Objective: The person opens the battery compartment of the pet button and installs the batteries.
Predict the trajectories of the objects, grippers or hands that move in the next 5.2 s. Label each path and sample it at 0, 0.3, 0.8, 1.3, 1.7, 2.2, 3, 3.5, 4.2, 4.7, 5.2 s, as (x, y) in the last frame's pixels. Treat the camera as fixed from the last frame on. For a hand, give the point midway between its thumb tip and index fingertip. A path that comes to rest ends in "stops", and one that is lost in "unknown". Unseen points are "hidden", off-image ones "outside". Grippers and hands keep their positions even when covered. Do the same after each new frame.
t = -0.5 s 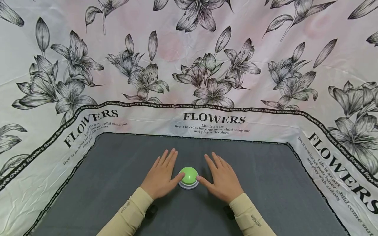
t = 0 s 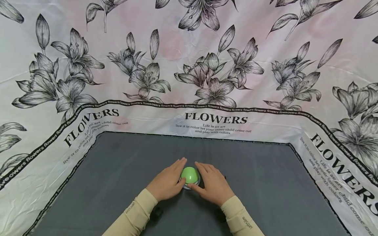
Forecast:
white battery cover: hidden hidden hidden hidden hidden hidden (189, 175) (188, 183) stops
left hand: (189, 168) (189, 172) (191, 175) (192, 174) (192, 174) (190, 173) (190, 180) (191, 183) stops
right hand: (194, 172) (194, 175) (196, 176) (196, 175) (196, 175) (196, 171) (196, 181) (194, 185) (191, 185) stops

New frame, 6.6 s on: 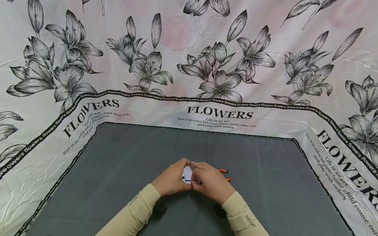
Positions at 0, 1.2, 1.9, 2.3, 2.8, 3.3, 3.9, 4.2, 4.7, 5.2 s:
orange and black battery: (223, 170) (223, 170) (223, 170) (221, 172) (211, 170) (194, 176) (190, 178) stops
white battery cover: (189, 176) (249, 183) hidden hidden (248, 186) stops
right hand: (197, 181) (251, 187) (229, 175) (221, 173) (212, 172) (196, 177) (193, 178) (196, 178) stops

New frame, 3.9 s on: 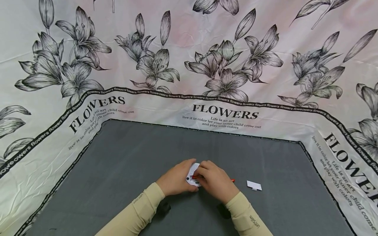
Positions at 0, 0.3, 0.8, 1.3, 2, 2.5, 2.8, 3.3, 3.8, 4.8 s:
orange and black battery: (232, 181) (232, 181) (232, 181) (232, 181) (232, 181) (232, 181) (232, 181) (230, 180) (225, 178) (195, 178)
right hand: (199, 177) (202, 177) (204, 176) (204, 176) (203, 177) (209, 174) (222, 176) (230, 181) (225, 179) (195, 179)

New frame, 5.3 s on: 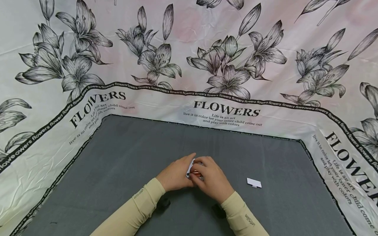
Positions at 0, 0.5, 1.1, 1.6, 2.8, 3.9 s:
white battery cover: (254, 183) (254, 183) (254, 183) (254, 183) (255, 183) (195, 174)
right hand: (193, 174) (194, 176) (197, 177) (200, 172) (257, 187) (199, 179)

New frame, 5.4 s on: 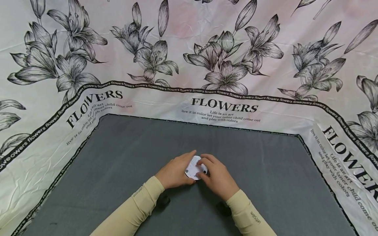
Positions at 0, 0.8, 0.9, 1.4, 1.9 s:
green and white pet button: (196, 168) (195, 166) (195, 164) (198, 158) (197, 163)
white battery cover: (195, 172) (195, 170) (196, 168) (199, 161) hidden
left hand: (198, 165) (198, 165) (199, 162) (199, 156) (199, 163)
right hand: (200, 168) (204, 161) (205, 160) (207, 160) (206, 168)

